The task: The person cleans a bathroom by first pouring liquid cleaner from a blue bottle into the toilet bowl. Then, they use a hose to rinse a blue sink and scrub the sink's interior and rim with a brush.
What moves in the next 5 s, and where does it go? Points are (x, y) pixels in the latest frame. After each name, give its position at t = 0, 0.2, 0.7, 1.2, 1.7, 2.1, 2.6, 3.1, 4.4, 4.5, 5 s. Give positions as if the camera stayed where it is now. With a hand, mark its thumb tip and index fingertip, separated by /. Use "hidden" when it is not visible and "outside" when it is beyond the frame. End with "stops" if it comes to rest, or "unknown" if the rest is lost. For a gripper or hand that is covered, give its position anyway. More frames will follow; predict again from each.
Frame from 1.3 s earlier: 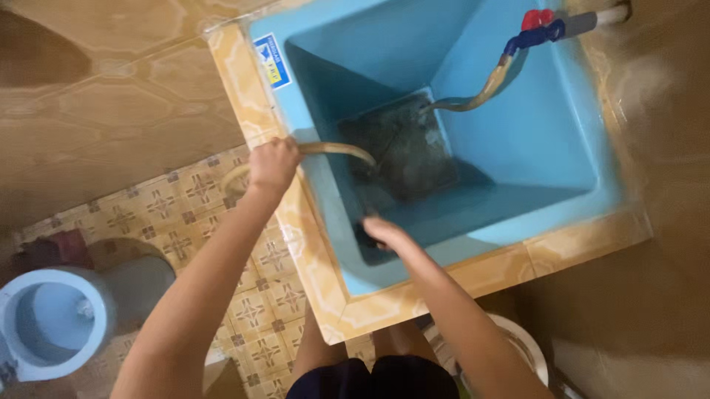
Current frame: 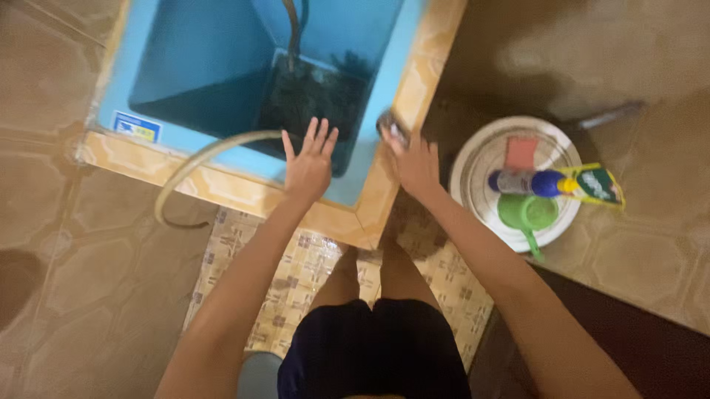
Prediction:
black scrub brush: (392, 129) (394, 135) (397, 193) (371, 157) stops
left hand: (325, 162)/(334, 134) (339, 158)/(348, 129) (411, 139)/(406, 112) (472, 175)/(490, 145) (378, 195)/(374, 161) (352, 211)/(332, 181) (291, 238)/(264, 212) (179, 244)/(133, 222) (193, 234)/(167, 204) (208, 231)/(183, 202) (360, 201)/(362, 160)
right hand: (392, 155)/(384, 133) (388, 169)/(388, 144) (405, 178)/(418, 144) (538, 213)/(560, 191) (430, 204)/(436, 170) (352, 212)/(359, 179) (314, 226)/(305, 189) (208, 242)/(186, 211) (239, 216)/(213, 189) (265, 211)/(242, 180) (396, 199)/(398, 157)

